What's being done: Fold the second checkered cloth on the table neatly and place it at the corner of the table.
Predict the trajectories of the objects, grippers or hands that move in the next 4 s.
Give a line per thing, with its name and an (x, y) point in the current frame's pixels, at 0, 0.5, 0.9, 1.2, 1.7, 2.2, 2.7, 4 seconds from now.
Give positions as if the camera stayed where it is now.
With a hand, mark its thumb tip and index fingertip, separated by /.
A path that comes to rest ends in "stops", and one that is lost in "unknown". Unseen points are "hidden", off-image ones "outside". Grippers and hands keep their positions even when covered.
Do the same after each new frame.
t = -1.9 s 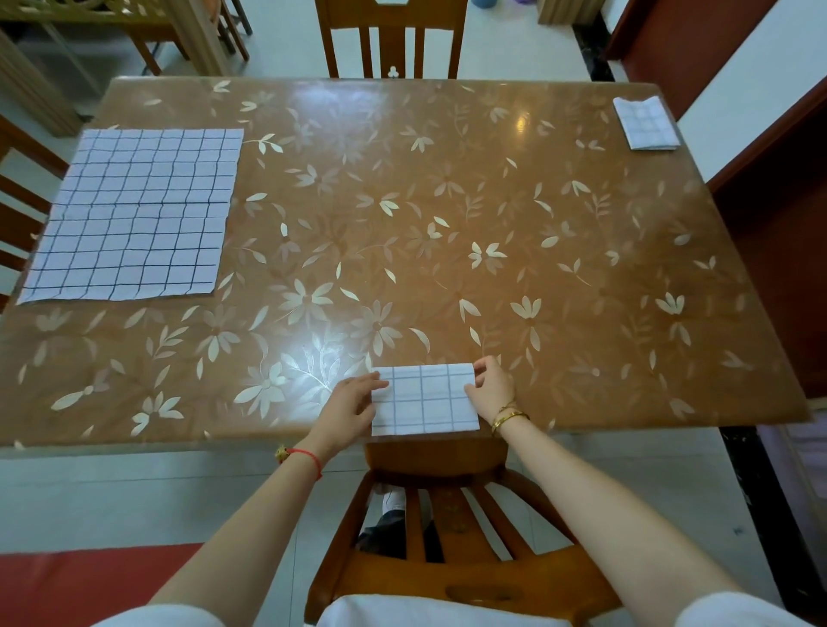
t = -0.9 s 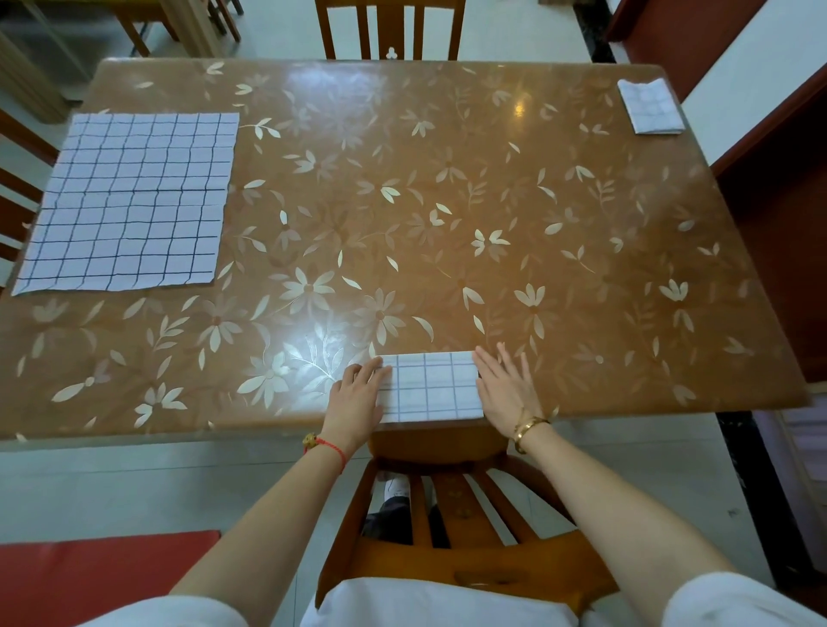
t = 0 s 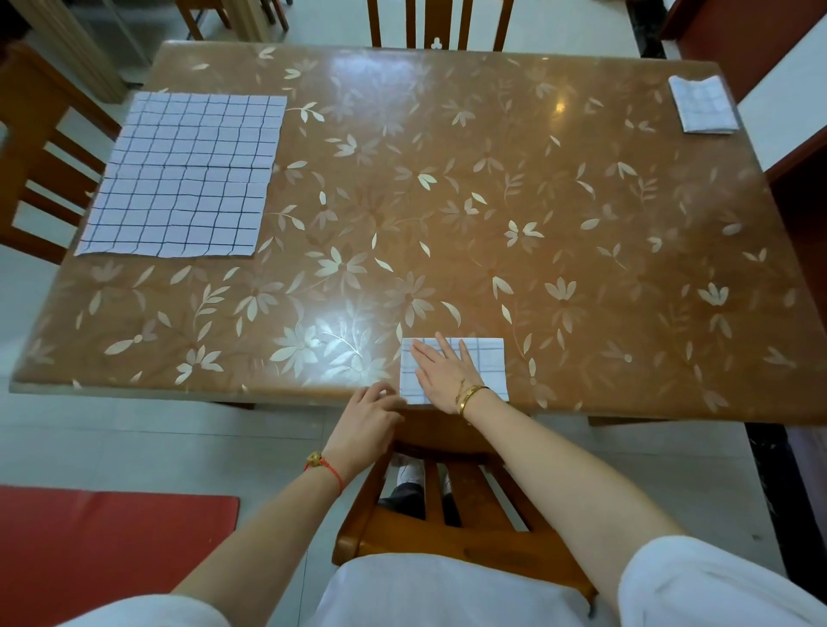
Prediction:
small folded white cloth with pale blue checks: (452, 371) (450, 371) (449, 370) (455, 371) (451, 364) (477, 350) (578, 411) outside
left hand: (390, 430)/(403, 426) (420, 386)/(417, 341) (417, 388)/(417, 338) (419, 382)/(419, 336) (435, 341)/(428, 340) (446, 324)/(442, 317) (515, 399)/(508, 350) outside
right hand: (420, 367)/(414, 342) (440, 385)/(448, 339) (460, 394)/(483, 338) (484, 394)/(504, 338) (482, 387)/(506, 334) (524, 354)/(518, 342) (654, 427)/(647, 412) outside

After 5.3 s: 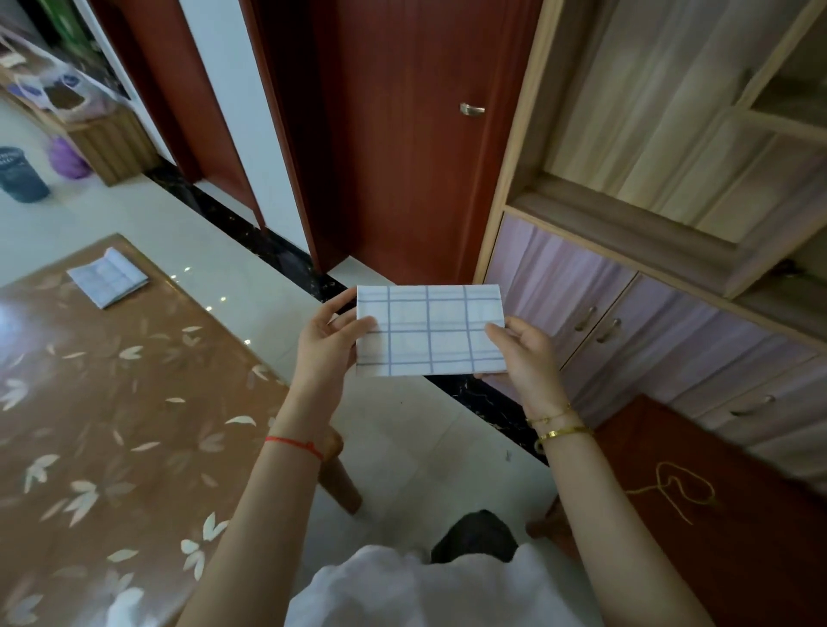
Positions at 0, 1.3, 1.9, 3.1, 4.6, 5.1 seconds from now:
small folded white cloth with pale blue checks: (430, 330) (322, 183) (213, 151) (38, 200) (59, 309) (59, 307)
left hand: (375, 321)/(361, 293) (299, 188)/(286, 186) (192, 153)/(172, 148) (44, 200)/(7, 205) (68, 306)/(52, 322) (60, 305)/(47, 316)
right hand: (487, 327)/(477, 326) (347, 149)/(354, 169) (235, 126)/(236, 135) (36, 162)/(39, 165) (45, 279)/(48, 283) (43, 274)/(46, 281)

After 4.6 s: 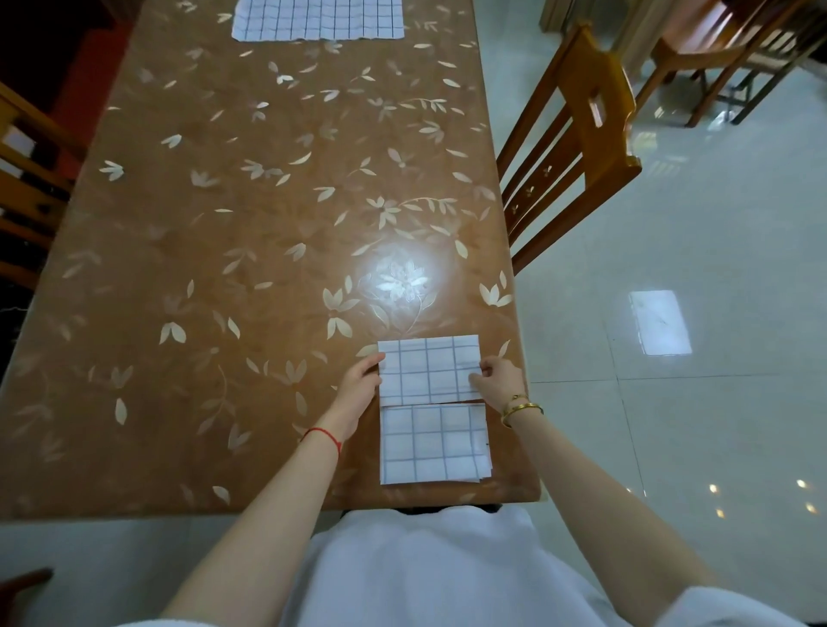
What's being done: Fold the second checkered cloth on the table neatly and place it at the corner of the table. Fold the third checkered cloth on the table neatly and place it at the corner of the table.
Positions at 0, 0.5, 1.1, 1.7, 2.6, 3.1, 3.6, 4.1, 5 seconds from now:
left hand: (377, 381)/(384, 357) (379, 375)/(385, 357) (515, 296)/(524, 269) outside outside outside outside outside outside
right hand: (478, 377)/(477, 377) (487, 379)/(484, 377) (662, 350)/(642, 340) outside outside outside outside outside outside

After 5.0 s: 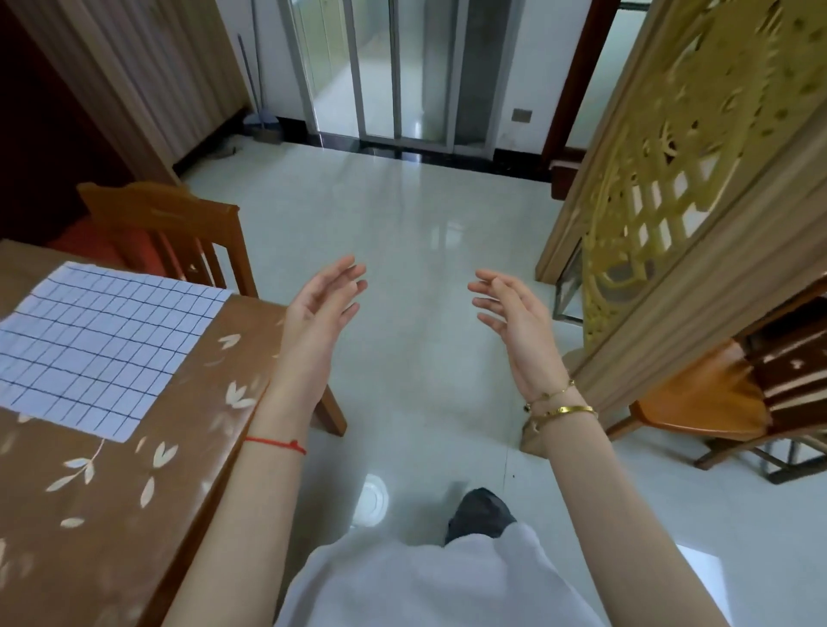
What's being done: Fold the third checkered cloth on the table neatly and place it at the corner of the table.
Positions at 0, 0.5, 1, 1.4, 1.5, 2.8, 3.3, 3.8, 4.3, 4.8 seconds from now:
white cloth with black grid checks: (99, 343) (99, 343) (99, 343) (99, 343) (99, 343) (99, 343) (99, 343) (99, 343) (109, 343) (116, 356)
left hand: (353, 282)/(353, 260) (358, 164)/(352, 153) (305, 120)/(294, 114) (224, 101)/(211, 99) (203, 91)/(190, 90) (65, 107)/(47, 116) (88, 178)/(77, 192) (147, 266)/(145, 281) (192, 289)/(216, 306) (218, 317)/(238, 326)
right hand: (495, 282)/(476, 277) (459, 159)/(444, 158) (380, 98)/(367, 102) (285, 80)/(274, 83) (262, 73)/(251, 76) (50, 93)/(46, 101) (15, 150)/(15, 153) (15, 224)/(22, 237) (56, 260)/(51, 268) (60, 265)/(62, 266)

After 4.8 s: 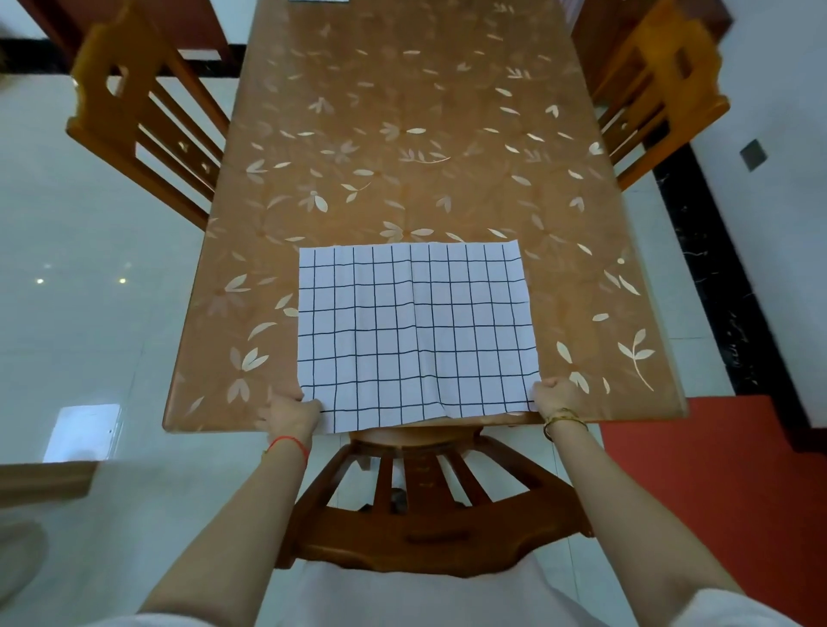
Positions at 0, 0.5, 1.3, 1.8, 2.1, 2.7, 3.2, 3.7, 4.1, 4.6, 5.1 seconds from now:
white cloth with black grid checks: (416, 331) (422, 332) (387, 312) (354, 283) (377, 260) (415, 238) (423, 295) (425, 317) (420, 308) (423, 309) (426, 326)
left hand: (321, 407)/(299, 408) (306, 365)/(286, 358) (298, 237)/(303, 235) (267, 169)/(275, 166) (218, 113)/(209, 83) outside (255, 37)/(249, 33) (314, 150)/(316, 159) (327, 173)/(329, 184) (330, 304)/(319, 293) (337, 358)/(335, 365)
right hand: (540, 390)/(535, 387) (529, 425)/(528, 424) (449, 231)/(449, 202) (466, 173)/(471, 180) (512, 130)/(525, 144) (764, 15)/(753, 15) (657, 91)/(660, 100) (561, 168)/(560, 174) (534, 204)/(535, 211) (520, 319)/(515, 325) (514, 371)/(511, 377)

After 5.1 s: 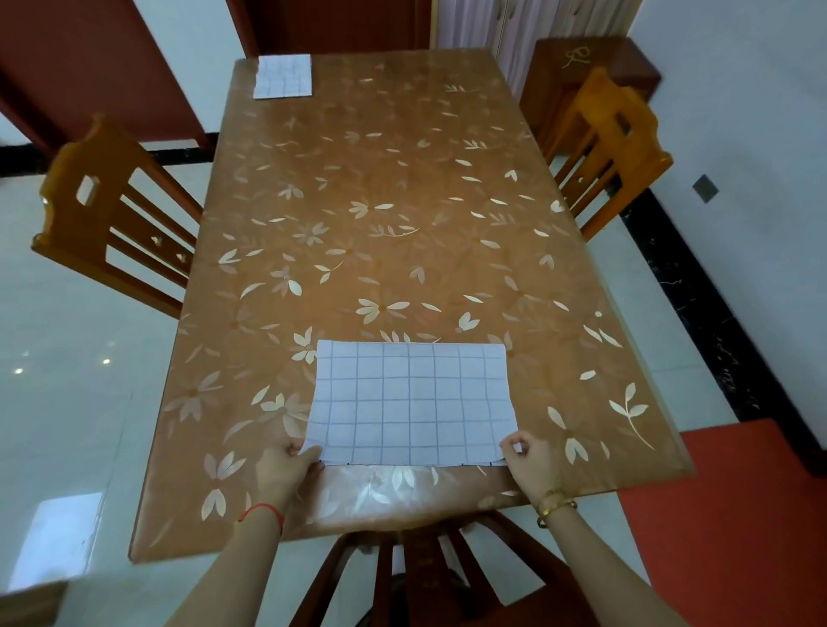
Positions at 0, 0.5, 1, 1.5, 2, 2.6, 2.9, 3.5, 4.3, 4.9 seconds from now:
white cloth with black grid checks: (411, 402) (411, 403) (413, 403) (409, 401) (408, 402) (407, 407) (408, 407) (414, 405) (457, 407) (464, 400)
left hand: (319, 454)/(317, 462) (316, 415)/(301, 395) (360, 375)/(365, 344) (357, 379)/(362, 344) (344, 360)/(340, 334) (322, 364)/(321, 352) (318, 358)/(307, 364) (358, 393)/(359, 378) (446, 393)/(440, 364) (417, 433)/(404, 415)
right hand: (506, 447)/(504, 454) (510, 414)/(515, 403) (388, 375)/(387, 349) (418, 364)/(424, 343) (486, 358)/(496, 348) (434, 374)/(432, 350) (412, 389)/(407, 361) (412, 399)/(408, 360) (487, 388)/(481, 403) (505, 387)/(513, 391)

